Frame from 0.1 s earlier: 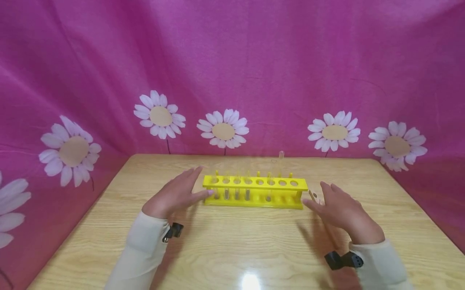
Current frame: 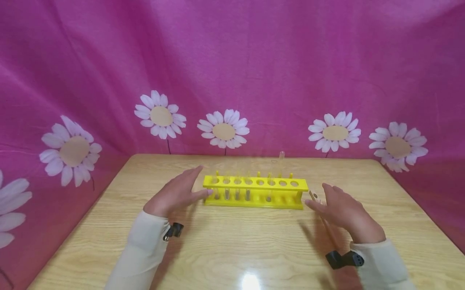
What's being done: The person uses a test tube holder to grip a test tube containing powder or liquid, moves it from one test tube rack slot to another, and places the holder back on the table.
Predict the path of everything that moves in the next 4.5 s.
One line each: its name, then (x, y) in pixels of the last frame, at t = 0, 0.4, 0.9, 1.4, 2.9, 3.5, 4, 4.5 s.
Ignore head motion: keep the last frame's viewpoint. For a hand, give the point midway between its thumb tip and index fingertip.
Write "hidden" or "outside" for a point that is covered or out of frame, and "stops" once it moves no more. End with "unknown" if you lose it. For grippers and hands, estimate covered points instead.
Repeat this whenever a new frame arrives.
wooden test tube holder: (317, 199) (317, 199) (317, 199) (319, 203) (323, 160) (307, 156) (294, 164) (290, 167)
right hand: (313, 192) (317, 202) (320, 213) (322, 213) (327, 168) (309, 165) (298, 174) (295, 177)

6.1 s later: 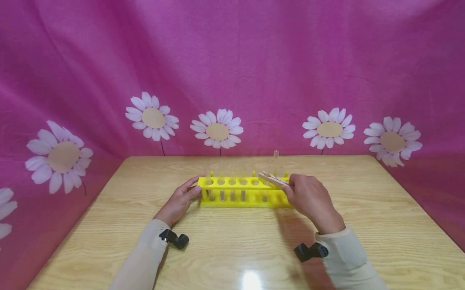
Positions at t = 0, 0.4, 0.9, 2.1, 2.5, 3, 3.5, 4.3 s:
wooden test tube holder: (278, 182) (278, 182) (280, 180) (294, 165) (299, 165) (296, 169) (292, 175) (291, 182)
glass test tube with powder: (267, 184) (267, 184) (268, 183) (280, 160) (286, 161) (284, 165) (281, 173) (279, 184)
right hand: (286, 188) (287, 188) (287, 187) (301, 175) (306, 176) (303, 179) (301, 183) (298, 189)

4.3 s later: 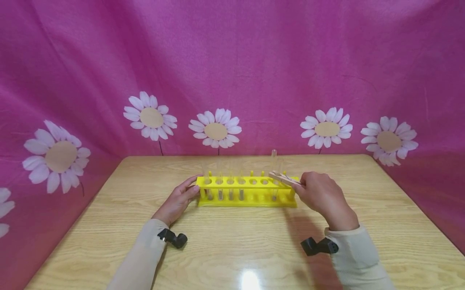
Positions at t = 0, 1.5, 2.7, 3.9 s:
wooden test tube holder: (288, 181) (286, 174) (295, 159) (318, 167)
right hand: (296, 188) (294, 182) (301, 171) (322, 172)

